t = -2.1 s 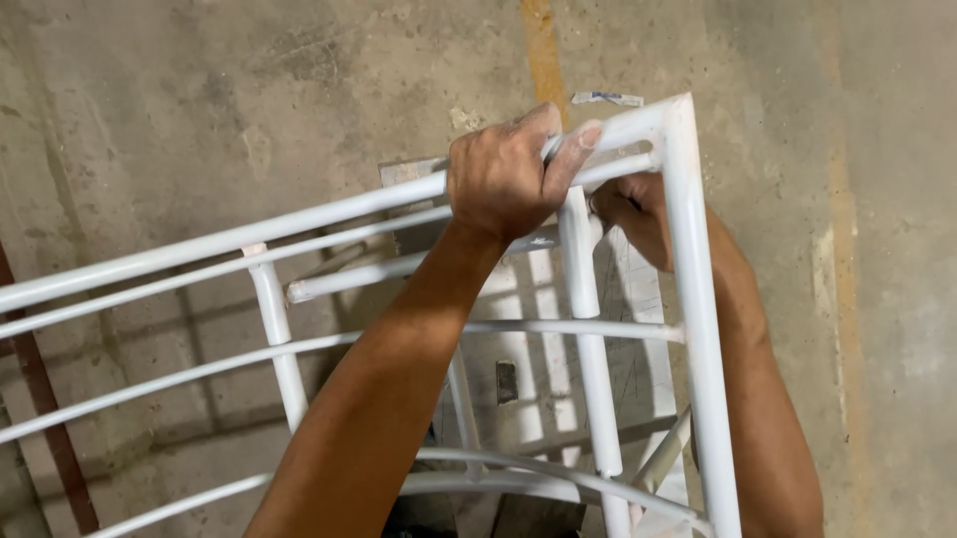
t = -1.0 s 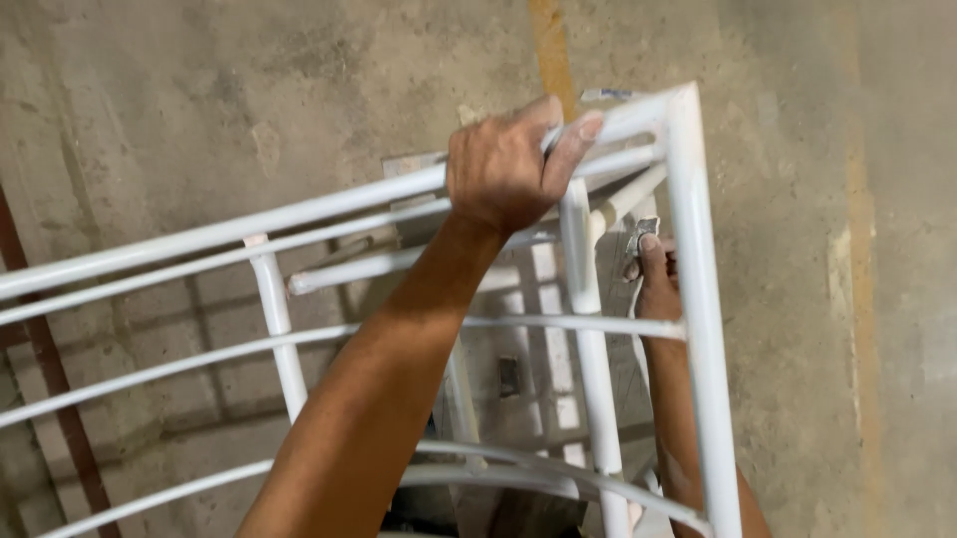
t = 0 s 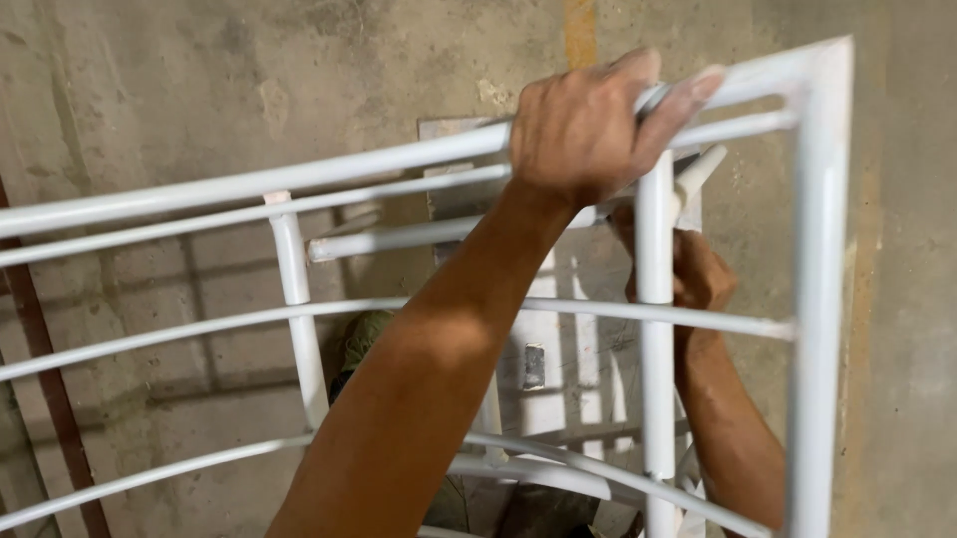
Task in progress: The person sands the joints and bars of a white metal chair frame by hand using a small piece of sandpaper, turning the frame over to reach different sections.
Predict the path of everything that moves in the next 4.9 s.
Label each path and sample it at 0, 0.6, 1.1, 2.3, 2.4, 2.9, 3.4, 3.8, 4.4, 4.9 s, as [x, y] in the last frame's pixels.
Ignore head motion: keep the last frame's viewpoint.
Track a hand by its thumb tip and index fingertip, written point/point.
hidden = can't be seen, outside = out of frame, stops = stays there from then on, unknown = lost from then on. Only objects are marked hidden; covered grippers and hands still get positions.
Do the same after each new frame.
white metal chair frame: [535, 303] [545, 304] [532, 310] [570, 307] [570, 311] [562, 311] [560, 313] [558, 307] [567, 302] [559, 306]
small piece of sandpaper: [618, 214] hidden hidden [672, 225] [671, 227] [674, 228] [659, 237] [652, 233] [676, 227] [678, 222]
left hand: [696, 90]/[639, 114] [713, 100]/[671, 53] [709, 98]/[650, 108] [697, 96]/[630, 134] [701, 93]/[635, 132] [697, 93]/[633, 130] [700, 86]/[633, 131] [696, 81]/[632, 124] [697, 83]/[638, 118] [686, 89]/[626, 125]
right hand: [627, 245]/[633, 241] [591, 243]/[595, 236] [649, 251]/[654, 242] [669, 235]/[677, 230] [677, 233]/[687, 226] [686, 225]/[698, 226] [653, 243]/[641, 244] [650, 248]/[640, 253] [676, 229]/[660, 250] [675, 226]/[663, 239]

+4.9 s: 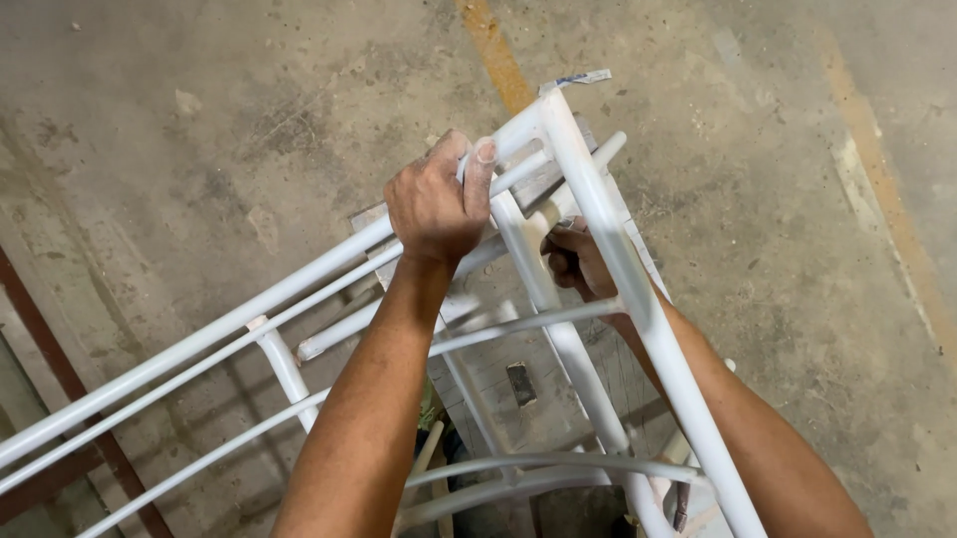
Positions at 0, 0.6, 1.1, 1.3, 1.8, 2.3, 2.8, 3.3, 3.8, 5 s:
small piece of sandpaper: [561, 229] [554, 264] [565, 241] [567, 251] [560, 236] [562, 237] [560, 230] [551, 241] [567, 248] [550, 247]
left hand: [489, 145]/[467, 181] [487, 149]/[468, 183] [489, 149]/[473, 180] stops
right hand: [559, 233]/[554, 247] [567, 269]/[566, 253] [569, 250]/[561, 239] [569, 259]/[569, 238] [552, 241]/[564, 235] [554, 240]/[564, 234] [570, 228]/[575, 223] [550, 245]/[560, 241] [567, 258]/[577, 260] [555, 261]/[548, 254]

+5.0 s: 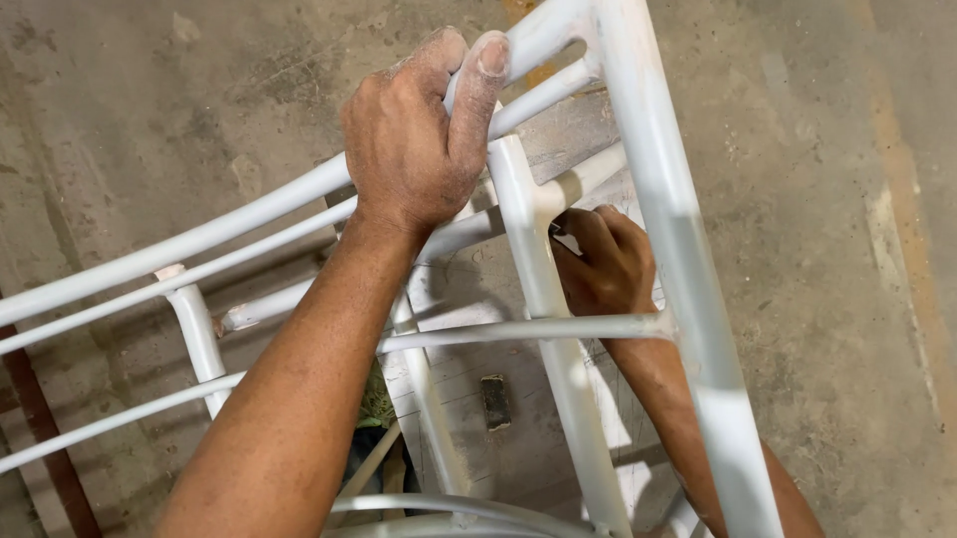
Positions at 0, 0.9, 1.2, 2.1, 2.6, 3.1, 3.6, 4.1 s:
right hand: [559, 247]/[553, 235] [587, 236]/[566, 237] [576, 247]/[564, 236] [557, 224]/[567, 230] [559, 233]/[560, 232] [566, 217]/[581, 221] [555, 226]/[559, 232] [556, 231]/[559, 238]

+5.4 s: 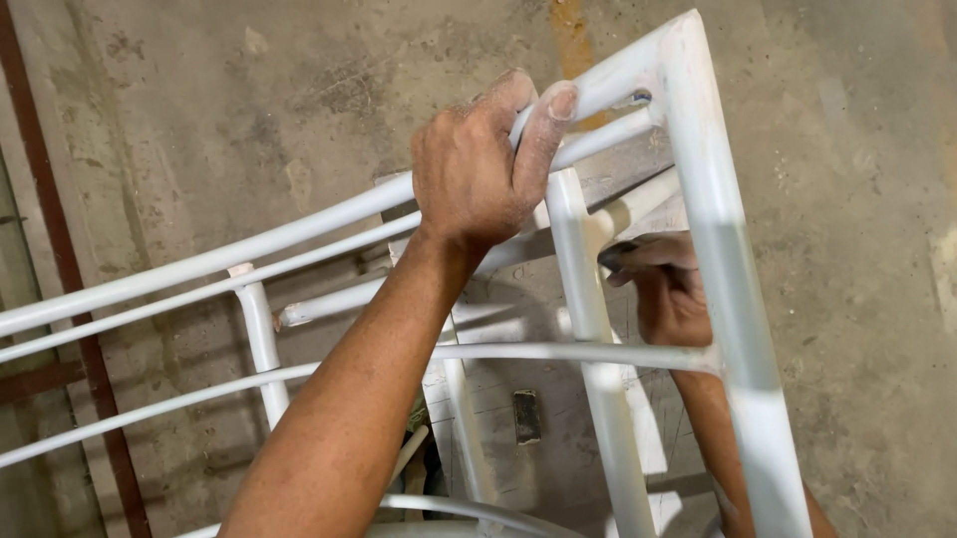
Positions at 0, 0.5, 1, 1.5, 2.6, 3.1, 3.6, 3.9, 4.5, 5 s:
white metal chair frame: [484, 350] [487, 348] [480, 348] [475, 348] [472, 342] [470, 349] [470, 351] [468, 353] [463, 348] [455, 347]
small piece of sandpaper: [613, 256] [617, 246] [620, 256] [615, 233] [610, 245] [601, 236] [586, 206] [585, 200] [592, 192] [596, 206]
right hand: [633, 256]/[640, 250] [627, 247]/[630, 246] [633, 251]/[633, 243] [615, 250]/[624, 238] [608, 258]/[618, 253] [614, 248]/[614, 243] [596, 211]/[596, 206] [597, 203]/[597, 208] [594, 252]/[586, 213] [629, 227]/[601, 201]

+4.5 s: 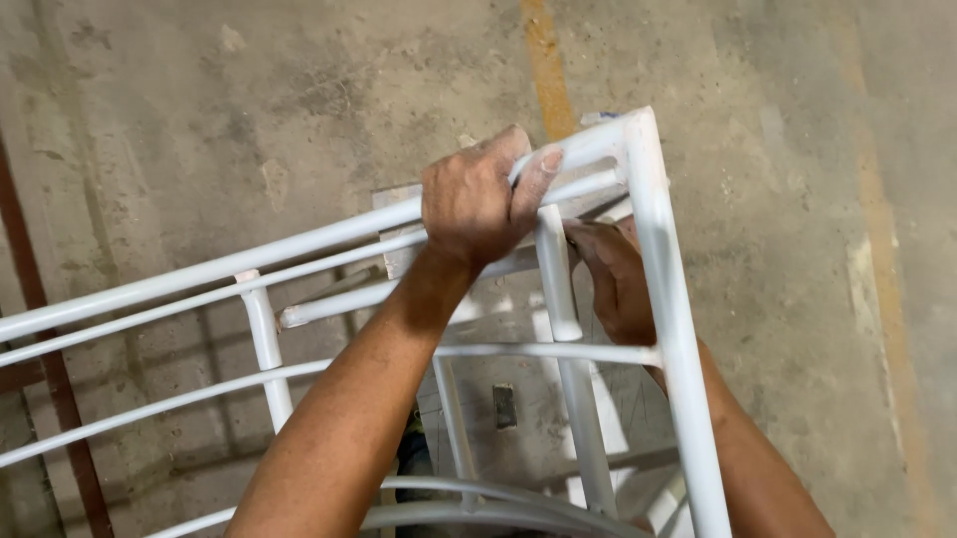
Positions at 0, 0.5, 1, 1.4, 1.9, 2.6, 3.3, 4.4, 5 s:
small piece of sandpaper: [574, 226] [575, 234] [583, 219] [578, 225] [601, 324] [580, 252] [582, 265] [585, 273] [590, 260]
left hand: [554, 145]/[517, 177] [555, 150]/[526, 167] [559, 153]/[536, 156] [552, 150]/[525, 157] [555, 153]/[528, 156] [557, 150]/[528, 167] [555, 152]/[524, 172] [558, 153]/[535, 152] [557, 154]/[527, 164]
right hand: [575, 273]/[569, 243] [601, 252]/[580, 231] [605, 243]/[584, 225] [596, 255]/[587, 235] [619, 322]/[610, 330] [586, 260]/[587, 245] [584, 270]/[586, 271] [588, 267]/[592, 269] [591, 261]/[595, 265]

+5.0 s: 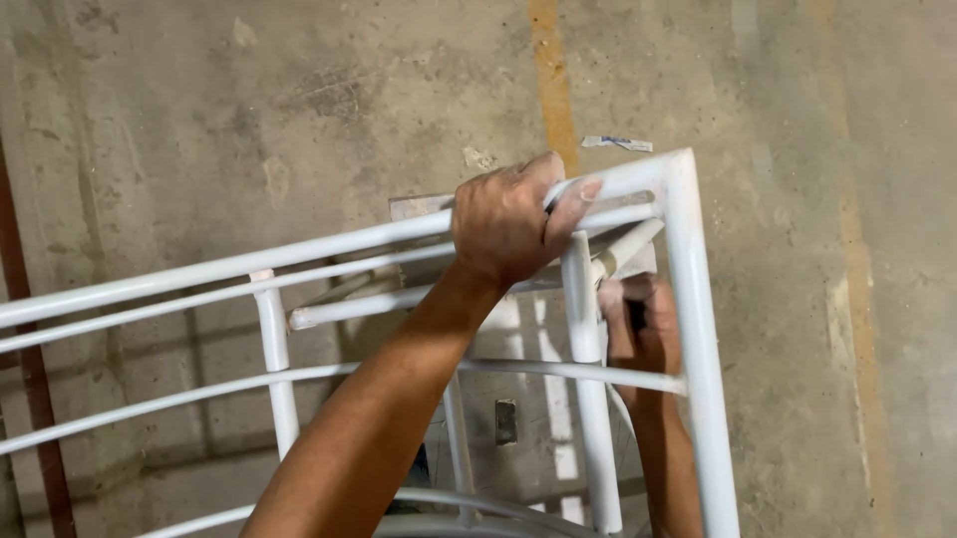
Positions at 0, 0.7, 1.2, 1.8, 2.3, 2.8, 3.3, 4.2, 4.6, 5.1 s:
small piece of sandpaper: [607, 285] [599, 278] [602, 249] [625, 236] [584, 244] [579, 237] [580, 238] [591, 285] [603, 305] [596, 283]
right hand: [609, 287]/[612, 291] [607, 290]/[605, 295] [606, 243]/[610, 256] [629, 238]/[653, 220] [615, 262]/[597, 230] [593, 225]/[590, 206] [600, 231]/[604, 205] [606, 266]/[610, 267] [601, 263]/[602, 262] [604, 279]/[603, 282]

